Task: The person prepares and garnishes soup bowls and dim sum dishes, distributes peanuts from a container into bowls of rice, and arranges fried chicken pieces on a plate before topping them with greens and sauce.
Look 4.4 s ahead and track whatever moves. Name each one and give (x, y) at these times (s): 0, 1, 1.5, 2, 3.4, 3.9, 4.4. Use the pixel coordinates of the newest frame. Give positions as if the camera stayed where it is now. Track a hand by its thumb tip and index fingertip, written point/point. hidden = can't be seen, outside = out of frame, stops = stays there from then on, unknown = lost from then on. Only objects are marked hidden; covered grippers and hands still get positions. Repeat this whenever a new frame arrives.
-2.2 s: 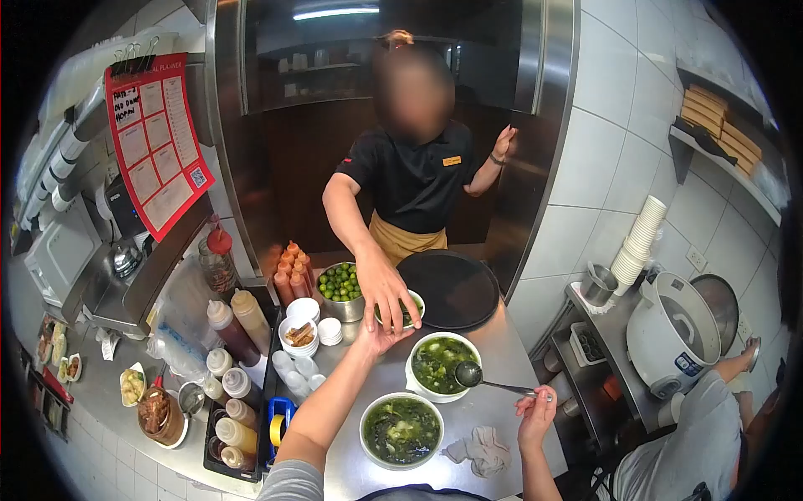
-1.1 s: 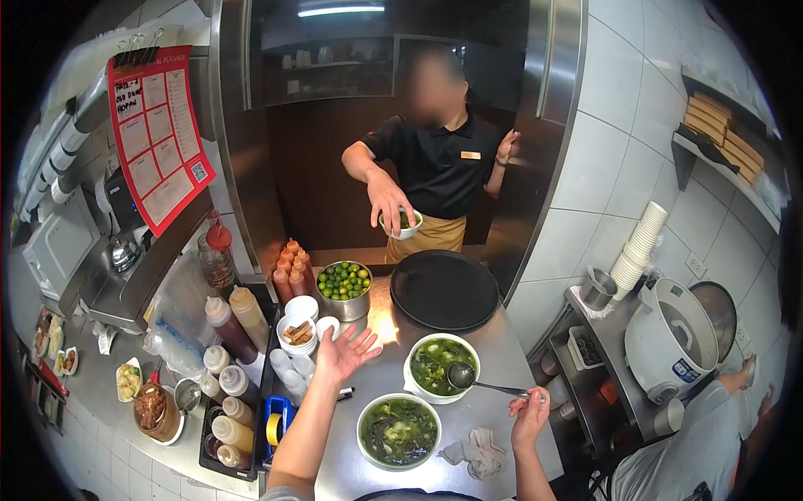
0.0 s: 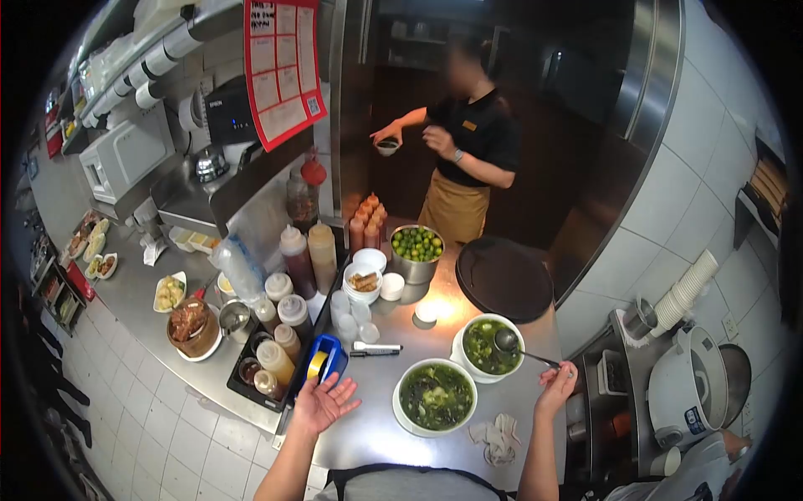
left hand: (315, 375)/(335, 377) (328, 379)/(348, 380) (342, 374)/(361, 377) (351, 367)/(370, 368) (355, 374)/(373, 373) (354, 372)/(368, 373) (399, 281)/(401, 276)
right hand: (569, 368)/(561, 365) (541, 368)/(538, 366) (567, 370)/(560, 370) (564, 368)/(559, 360) (521, 378)/(523, 377) stops

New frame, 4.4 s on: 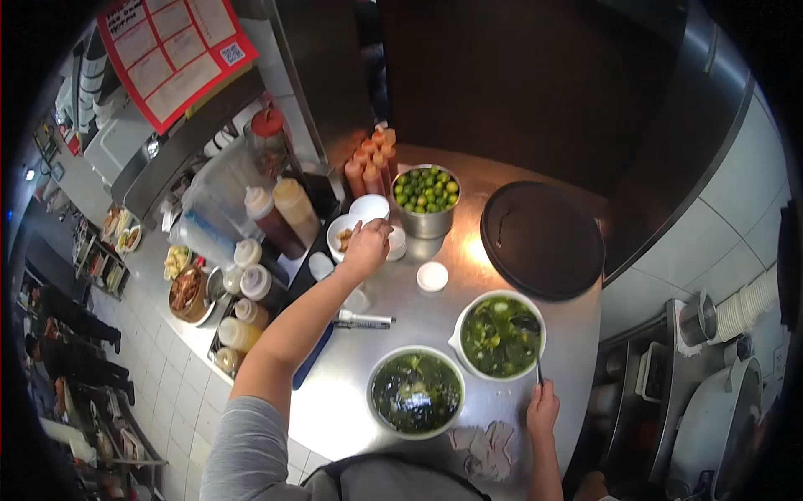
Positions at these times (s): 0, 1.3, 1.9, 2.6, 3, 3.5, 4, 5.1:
metal soup ladle: (534, 344) (516, 238) (470, 235) stops
small empty white bowl: (369, 209) (463, 248) (454, 246) stops
crumpled off-white cloth: (484, 448) (484, 448) (484, 448) (484, 448) (477, 448) (472, 418) (459, 357) (498, 419)
left hand: (385, 243)/(389, 235) (460, 269)/(460, 266) (433, 281)/(434, 276) (361, 335)/(366, 330) (371, 354)/(385, 350) (391, 349)/(406, 345) (398, 347)/(406, 345) (334, 382)/(353, 384)
right hand: (539, 387)/(541, 383) (540, 273)/(541, 272) (492, 220)/(493, 216) (528, 266)/(533, 258) (464, 445)/(469, 436) (469, 388)/(471, 388) (422, 347)/(421, 344) (521, 393)/(535, 379)

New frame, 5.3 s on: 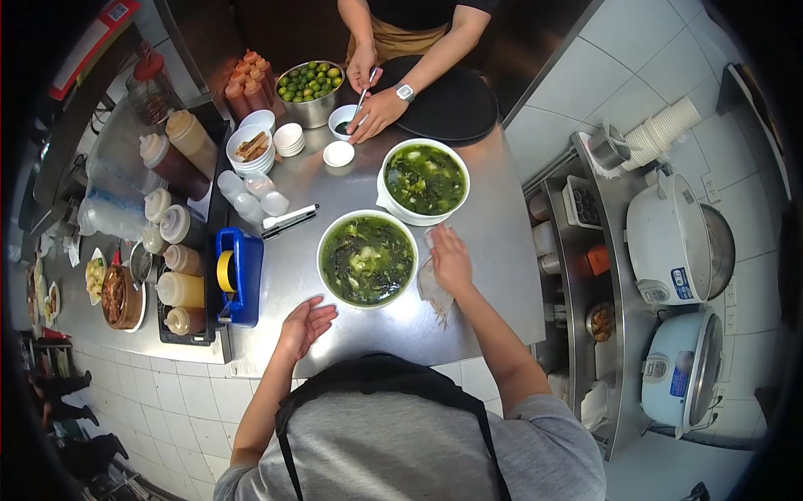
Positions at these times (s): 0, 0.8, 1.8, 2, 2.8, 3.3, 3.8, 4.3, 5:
crumpled off-white cloth: (434, 286) (380, 333) (291, 313) stops
left hand: (305, 301)/(322, 298) (309, 339)/(317, 331) (216, 459)/(206, 447) (193, 435)/(187, 425) (131, 383)/(137, 379) (111, 340)/(114, 323) (118, 322)/(119, 313) (121, 317)/(118, 296) (113, 310)/(114, 301)
right hand: (436, 250)/(438, 229) (370, 356)/(371, 318) (224, 368)/(224, 349) (176, 419)/(164, 410) (128, 360)/(125, 359) (141, 359)/(141, 354) (140, 327)/(138, 319) (111, 292)/(109, 280) (126, 276)/(134, 268)

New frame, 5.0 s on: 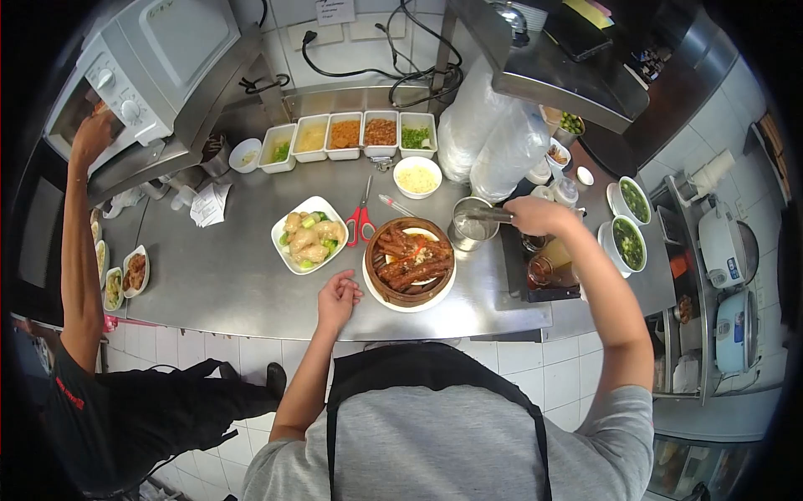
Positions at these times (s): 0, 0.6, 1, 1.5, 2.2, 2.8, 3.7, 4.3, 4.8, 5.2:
metal tongs: (489, 215) (422, 264) (422, 252) (449, 236) (434, 224) (416, 224) (471, 280) (472, 266) (641, 289) (582, 274)
left hand: (353, 284)/(352, 272) (352, 286)/(356, 285) (352, 286)/(356, 284) (352, 287)/(357, 285) (352, 286)/(357, 285) (352, 286)/(356, 286) (376, 305)/(351, 274) (364, 309)/(339, 281) (366, 313)/(351, 282) (363, 319)/(349, 286)
right hand: (519, 223)/(512, 219) (439, 273)/(440, 254) (435, 261)/(439, 246) (467, 245)/(470, 231) (453, 227)/(459, 221) (432, 222)/(430, 212) (476, 306)/(472, 303) (478, 291)/(482, 291) (636, 280)/(638, 285) (589, 289)/(599, 275)

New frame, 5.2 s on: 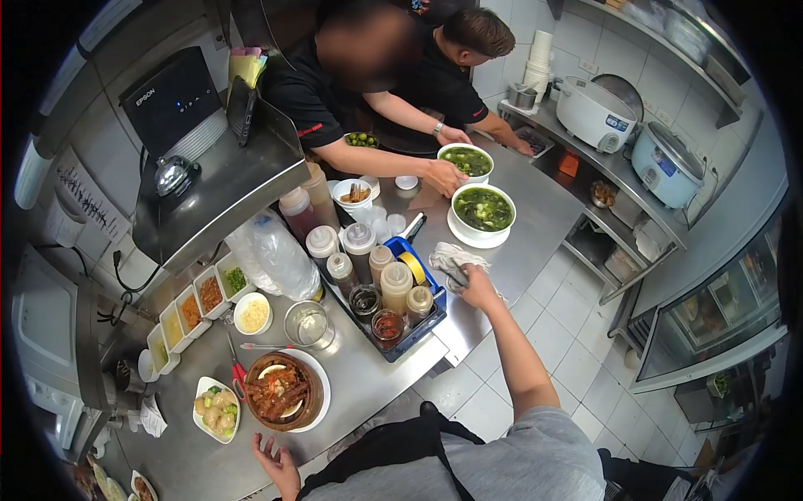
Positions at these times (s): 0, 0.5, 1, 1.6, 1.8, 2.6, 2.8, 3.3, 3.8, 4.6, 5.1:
crumpled off-white cloth: (458, 266) (460, 266) (490, 223) (341, 405) (336, 411) (326, 428) (326, 427) (364, 388) stops
metal tongs: (457, 273) hidden hidden hidden hidden hidden hidden (451, 301) stops
bamboo steamer of chicken feet: (281, 390) (281, 390) (281, 390) (280, 390) (281, 390) (281, 390) (280, 393) (284, 389) (286, 375) (323, 379) (333, 382)
round white plate: (291, 391) (291, 391) (291, 391) (291, 391) (291, 391) (291, 391) (291, 391) (291, 391) (287, 382) (330, 386) (340, 391)
small metal spoon: hidden hidden hidden hidden hidden hidden hidden hidden (398, 319) (427, 315) (334, 375)
left hand: (283, 452)/(255, 435) (284, 448)/(258, 433) (280, 442)/(250, 428) (299, 428)/(244, 410) (300, 428)/(244, 411) (300, 429)/(244, 412) (299, 434)/(244, 416) (284, 438)/(270, 428) (273, 410)/(268, 403) (298, 415)/(293, 404) (302, 412)/(301, 400)
right hand: (464, 288)/(466, 267) (479, 273)/(482, 274) (535, 186)/(515, 175) (298, 362)/(299, 357) (305, 373)/(299, 368) (318, 411)/(312, 407) (318, 408)/(312, 405) (361, 376)/(356, 375) (399, 321)/(399, 315) (439, 304)/(439, 299) (363, 365)/(359, 359)

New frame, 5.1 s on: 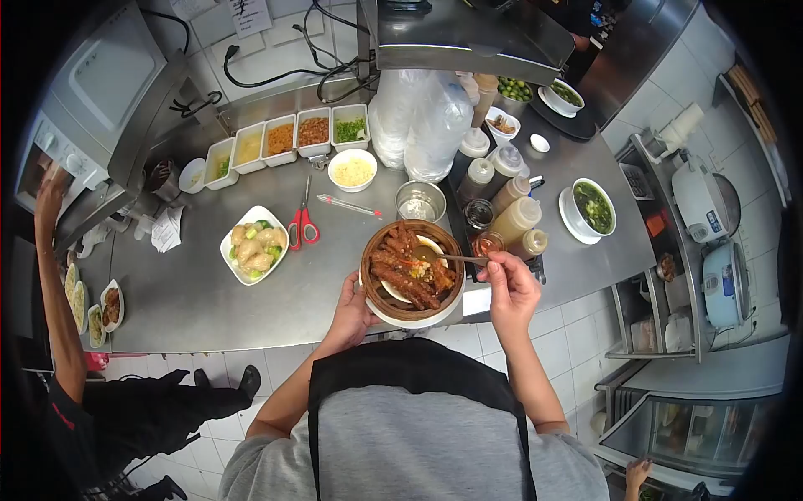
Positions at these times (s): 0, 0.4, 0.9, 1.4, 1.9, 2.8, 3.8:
bamboo steamer of chicken feet: (412, 269) (408, 265) (364, 273) (368, 271) (395, 270) (404, 267) (380, 275)
round white plate: (413, 282) (414, 278) (370, 281) (373, 281) (401, 279) (408, 278) (391, 283)
small metal spoon: (454, 258) (486, 238) (492, 230) (496, 224) (499, 227) (492, 223) hidden
left hand: (364, 283)/(367, 271) (366, 282)/(366, 269) (327, 290)/(327, 280) (330, 292)/(328, 281) (353, 286)/(356, 275) (357, 283)/(359, 270) (346, 294)/(344, 277)
right hand: (492, 262)/(490, 256) (524, 247)/(520, 241) (515, 223)/(512, 211) (509, 227)/(508, 224) (517, 240)/(516, 236) (521, 244)/(518, 240) (523, 230)/(521, 220)

